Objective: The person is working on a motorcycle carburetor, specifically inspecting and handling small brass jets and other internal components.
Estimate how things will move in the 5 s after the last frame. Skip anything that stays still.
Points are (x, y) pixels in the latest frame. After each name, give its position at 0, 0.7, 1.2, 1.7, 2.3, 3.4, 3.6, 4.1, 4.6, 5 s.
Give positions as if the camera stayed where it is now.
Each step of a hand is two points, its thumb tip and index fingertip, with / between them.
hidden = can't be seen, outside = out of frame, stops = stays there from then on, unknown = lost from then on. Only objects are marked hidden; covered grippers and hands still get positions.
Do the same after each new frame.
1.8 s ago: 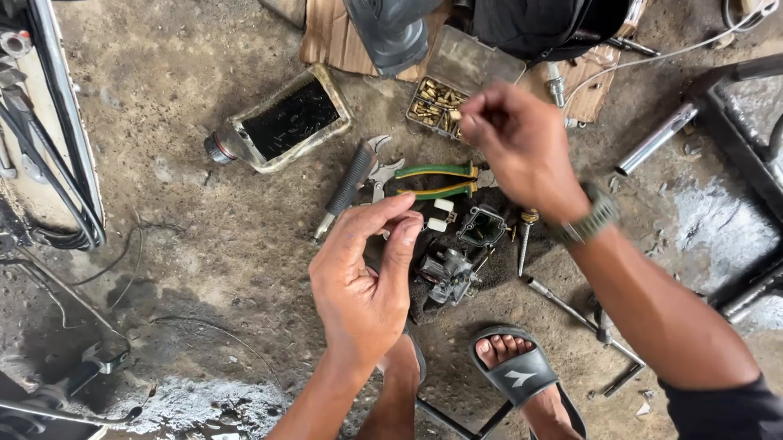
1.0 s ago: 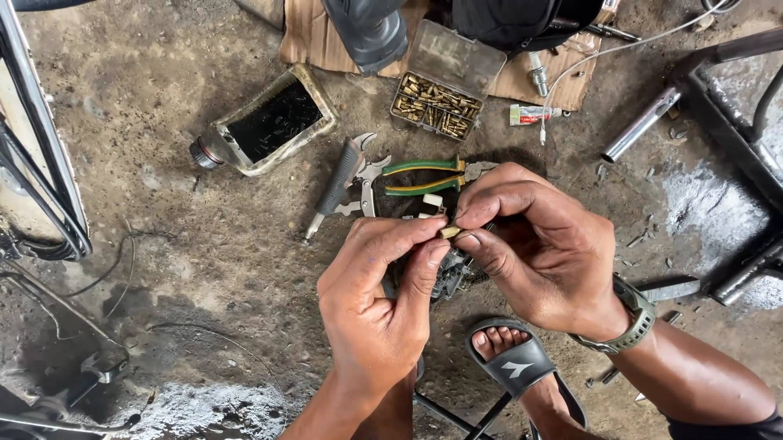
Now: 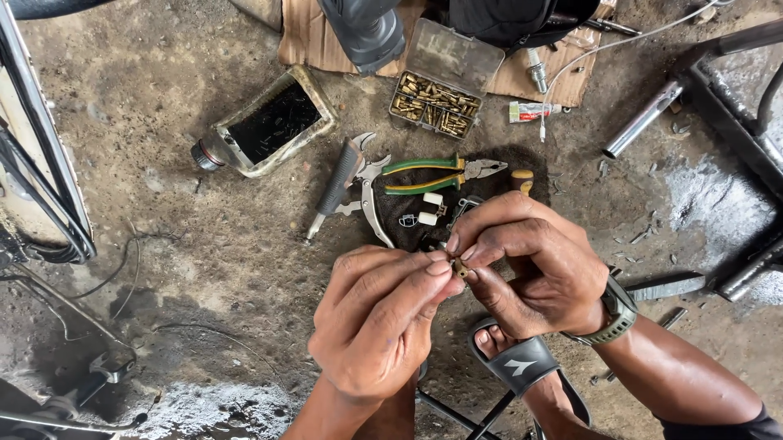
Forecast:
small brass jet: (459, 266) (452, 260) (459, 264) (458, 265) (455, 270) (474, 282) (473, 281) hidden hidden hidden
left hand: (457, 280)/(442, 269) (449, 277)/(436, 261) (446, 272)/(443, 265) (445, 275)/(441, 265) (442, 278)/(438, 268) (468, 297)/(467, 282) (467, 297)/(468, 282) (441, 268)/(435, 259) (432, 263)/(429, 257) (428, 264)/(425, 256)
right hand: (474, 275)/(477, 257) (465, 272)/(460, 252) (483, 256)/(453, 254) (478, 248)/(456, 266) (464, 280)/(459, 262) (477, 279)/(460, 271) (478, 278)/(461, 268) (480, 135)/(484, 130) (455, 96)/(453, 91) (485, 96)/(480, 97)

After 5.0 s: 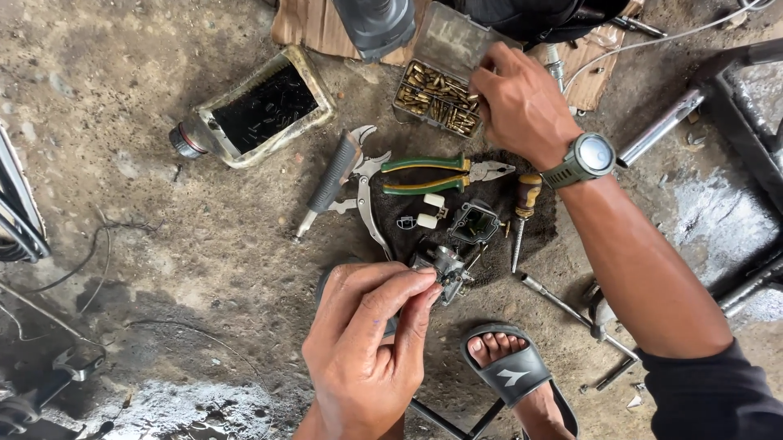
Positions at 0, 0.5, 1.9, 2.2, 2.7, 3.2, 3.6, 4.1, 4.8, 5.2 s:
small brass jet: hidden hidden (460, 241) (499, 115) hidden hidden hidden hidden hidden hidden
small brass jet: hidden hidden hidden hidden hidden hidden (448, 130) (474, 232) (470, 247) hidden
left hand: (430, 283)/(428, 275) (430, 283)/(428, 273) (441, 284)/(437, 259) (417, 280)/(408, 257) (420, 276)/(408, 254) (418, 276)/(409, 257) (416, 278)/(410, 258) (421, 284)/(415, 261) (422, 282)/(417, 262) (419, 281)/(410, 260)
right hand: (490, 92)/(485, 93) (431, 78)/(441, 65) (473, 251)/(465, 230) (525, 97)/(519, 93) (452, 98)/(446, 85) (429, 81)/(437, 84) (451, 121)/(458, 121) (474, 249)/(475, 220) (474, 271)/(470, 233) (472, 188)/(465, 183)

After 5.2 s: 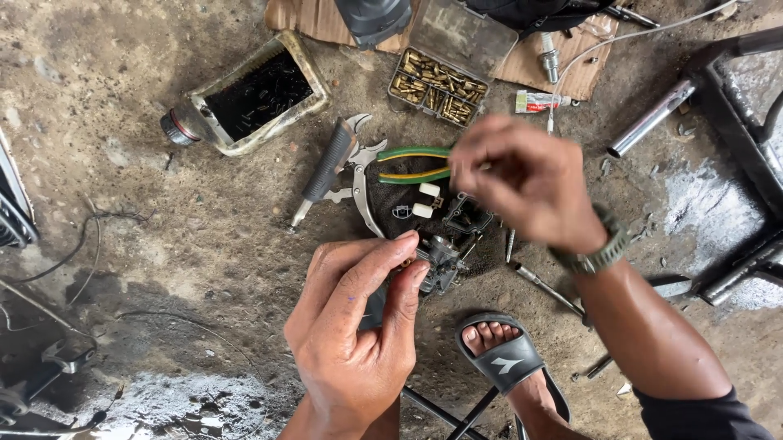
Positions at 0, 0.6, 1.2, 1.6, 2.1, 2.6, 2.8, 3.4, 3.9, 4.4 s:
left hand: (416, 262)/(407, 240) (411, 255)/(402, 236) (407, 259)/(395, 238) (406, 254)/(393, 235) (406, 255)/(397, 236) (409, 257)/(397, 236) (409, 257)/(400, 236) (410, 252)/(395, 228) (417, 248)/(413, 227) (423, 255)/(422, 240)
right hand: (468, 173)/(461, 168) (427, 76)/(426, 66) (428, 67)/(427, 75) (445, 61)/(443, 48) (434, 60)/(426, 61) (415, 68)/(430, 64) (409, 65)/(428, 61) (415, 63)/(416, 53) (456, 239)/(444, 218) (457, 244)/(441, 224)

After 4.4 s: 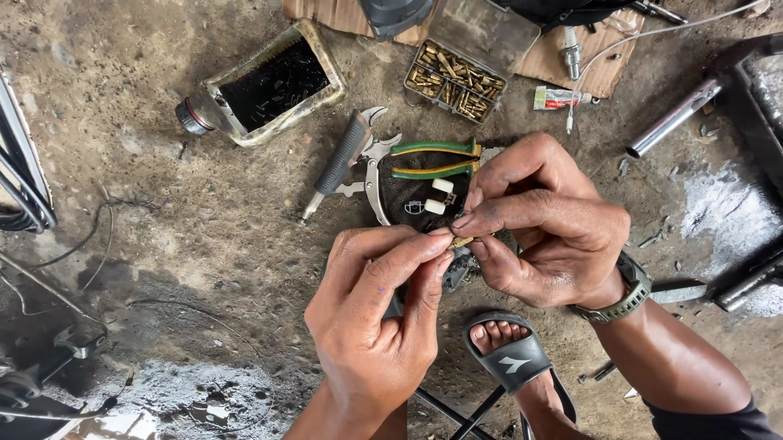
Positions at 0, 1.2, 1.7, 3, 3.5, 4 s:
left hand: (441, 250)/(441, 234) (420, 234)/(424, 218) (422, 237)/(420, 222) (418, 236)/(413, 220) (418, 241)/(413, 226) (421, 239)/(407, 225)
right hand: (476, 239)/(460, 219) (455, 219)/(447, 206) (456, 63)/(456, 57) (523, 54)/(492, 46) (488, 67)/(477, 57) (483, 70)/(472, 60)

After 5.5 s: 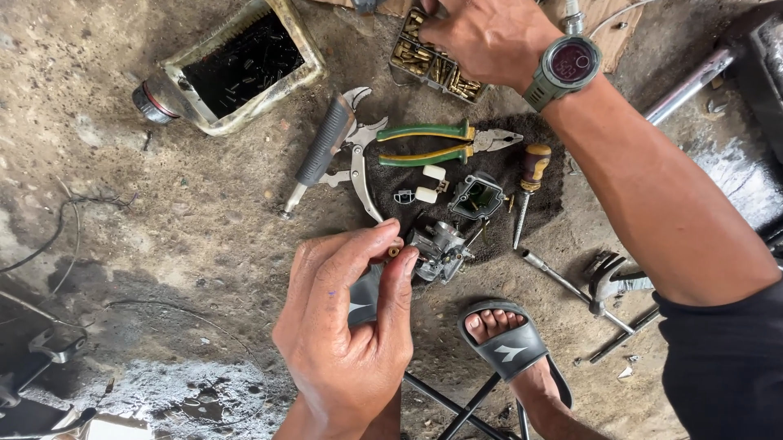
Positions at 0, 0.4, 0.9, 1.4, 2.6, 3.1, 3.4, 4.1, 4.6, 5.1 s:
small brass jet: (394, 251) (395, 248) (403, 259) hidden hidden (441, 263) (439, 266) (439, 271) (439, 260) hidden
small brass jet: hidden (443, 52) (486, 144) (481, 173) (474, 268) (479, 255) (472, 262) (467, 261) (464, 255) (609, 178)
left hand: (405, 245)/(393, 230) (406, 245)/(388, 226) (416, 254)/(396, 233) (425, 249)/(415, 234) (467, 281)/(445, 277) (444, 272)/(405, 260) (438, 277)/(397, 263) (445, 275)/(407, 270) (450, 266)/(414, 251) (441, 61)/(436, 48)
right hand: (461, 26)/(445, 31) (463, 41)/(453, 47) (499, 142)/(493, 125) (503, 171)/(487, 156) (507, 262)/(477, 253) (502, 262)/(505, 241) (495, 271)/(500, 246) (488, 269)/(490, 245) (485, 265)/(485, 241) (603, 189)/(607, 166)

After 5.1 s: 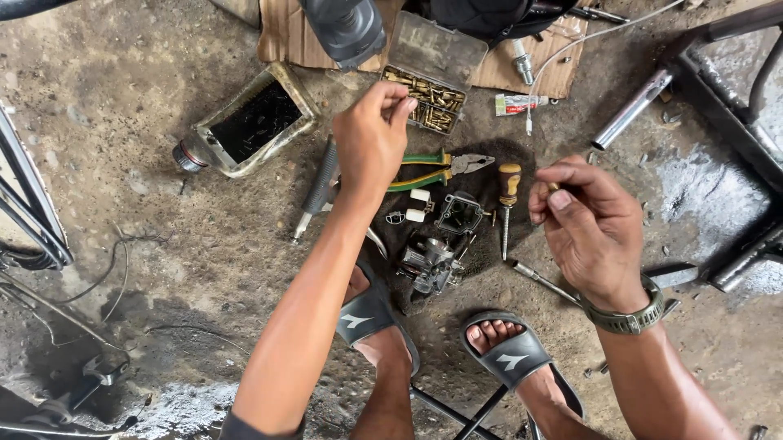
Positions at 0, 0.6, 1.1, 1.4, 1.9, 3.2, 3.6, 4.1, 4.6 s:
small brass jet: (553, 187) (530, 224) (533, 258) (533, 264) (528, 257) (499, 161) (522, 165) (572, 223) (561, 235)
small brass jet: hidden hidden hidden hidden hidden hidden (479, 116) (536, 196) (534, 216)
left hand: (414, 105)/(408, 95) (505, 230)/(501, 206) (527, 263)/(519, 246) (527, 270)/(518, 253) (518, 267)/(510, 253) (453, 109)/(440, 101) (472, 124)/(464, 122) (523, 207)/(512, 195) (516, 222)/(514, 215)
right hand: (552, 197)/(549, 177) (541, 229)/(534, 216) (542, 268)/(533, 247) (541, 271)/(532, 252) (527, 279)/(517, 244) (498, 168)/(499, 159) (525, 168)/(524, 167) (584, 234)/(577, 220) (571, 241)/(562, 230)

